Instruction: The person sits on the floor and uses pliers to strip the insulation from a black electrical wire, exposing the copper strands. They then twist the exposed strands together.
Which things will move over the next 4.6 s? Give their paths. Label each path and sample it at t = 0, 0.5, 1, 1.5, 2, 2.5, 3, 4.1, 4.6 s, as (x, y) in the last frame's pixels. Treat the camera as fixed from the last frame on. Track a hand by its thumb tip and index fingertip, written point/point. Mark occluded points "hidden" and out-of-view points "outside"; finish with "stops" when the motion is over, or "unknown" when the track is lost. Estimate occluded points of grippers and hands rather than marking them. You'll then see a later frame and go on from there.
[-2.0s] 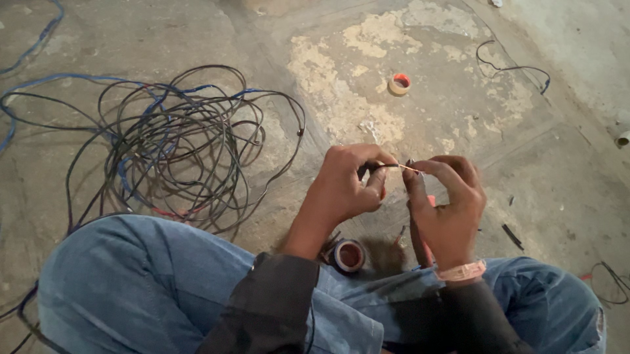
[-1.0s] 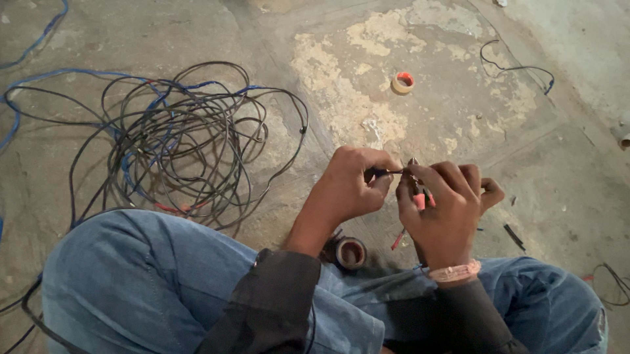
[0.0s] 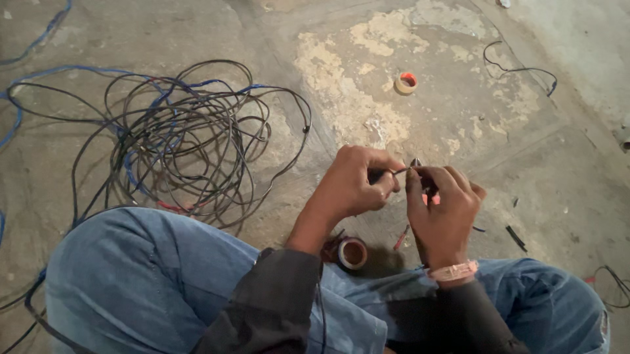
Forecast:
black electrical wire with stripped copper end: (397, 172) (398, 162) (399, 166) (398, 166) (396, 163) (391, 159) (386, 158) (370, 143) (381, 154)
left hand: (388, 177)/(401, 168) (391, 169)/(397, 165) (400, 170)/(395, 167) (397, 169)/(393, 171) (393, 167)/(389, 169) (392, 164)/(395, 159) (391, 163)/(385, 160) (363, 156)/(371, 148) (381, 159)/(380, 157)
right hand: (410, 174)/(415, 174) (411, 173)/(415, 162) (408, 182)/(409, 173) (407, 187)/(408, 178) (403, 184)/(405, 172) (405, 176)/(414, 185) (403, 177)/(412, 185) (394, 182)/(403, 172) (396, 179)/(409, 165)

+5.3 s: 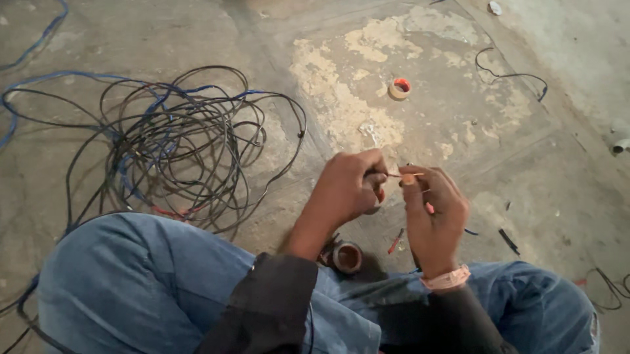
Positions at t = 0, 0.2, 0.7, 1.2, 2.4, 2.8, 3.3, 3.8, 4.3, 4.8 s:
black electrical wire with stripped copper end: (391, 175) (393, 175) (394, 194) (390, 176) (386, 168) (390, 172) (398, 173) (396, 167) (400, 172) (399, 174)
left hand: (382, 179)/(381, 173) (388, 180)/(385, 180) (384, 199)/(386, 194) (380, 183)/(384, 175) (370, 173)/(377, 166) (376, 181)/(381, 173) (394, 175)/(385, 171) (378, 172)/(386, 168) (383, 176)/(393, 173) (386, 178)/(393, 178)
right hand: (411, 176)/(406, 174) (427, 174)/(417, 174) (410, 182)/(405, 181) (411, 180)/(404, 176) (421, 175)/(413, 176) (424, 175)/(415, 175) (438, 170)/(424, 172) (436, 170)/(428, 170) (439, 170)/(436, 169) (435, 172)/(433, 170)

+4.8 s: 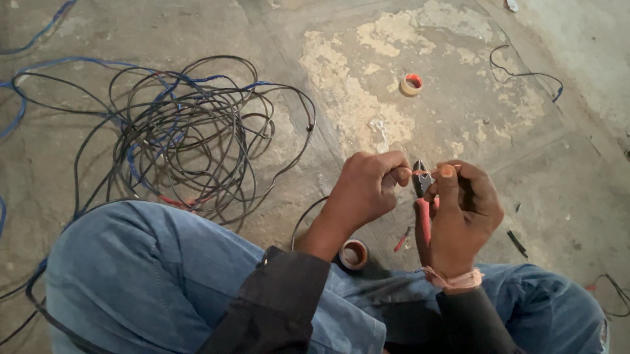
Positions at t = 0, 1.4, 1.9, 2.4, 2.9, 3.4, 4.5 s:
right hand: (447, 170)/(445, 168) (434, 174)/(432, 179) (433, 174)/(430, 179) (432, 174)/(430, 179) (428, 176)/(427, 184) stops

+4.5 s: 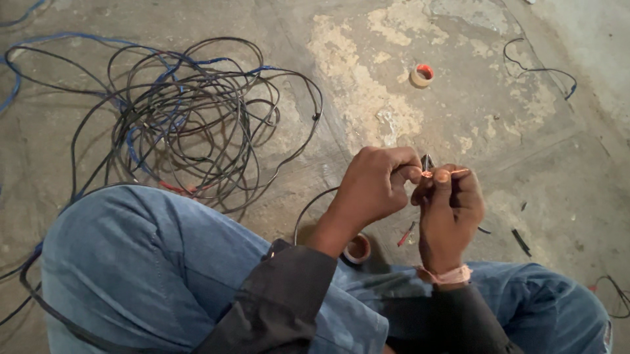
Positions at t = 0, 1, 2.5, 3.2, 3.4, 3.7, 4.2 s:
black electrical wire with stripped copper end: (419, 174) (418, 175) (412, 178) (415, 173) (420, 170) (417, 161) (421, 157)
right hand: (443, 171)/(435, 177) (438, 171)/(428, 178) (429, 173)/(427, 182) (436, 170)/(431, 176) (447, 164)/(441, 172) (468, 159)/(458, 163) (439, 167)/(433, 159)

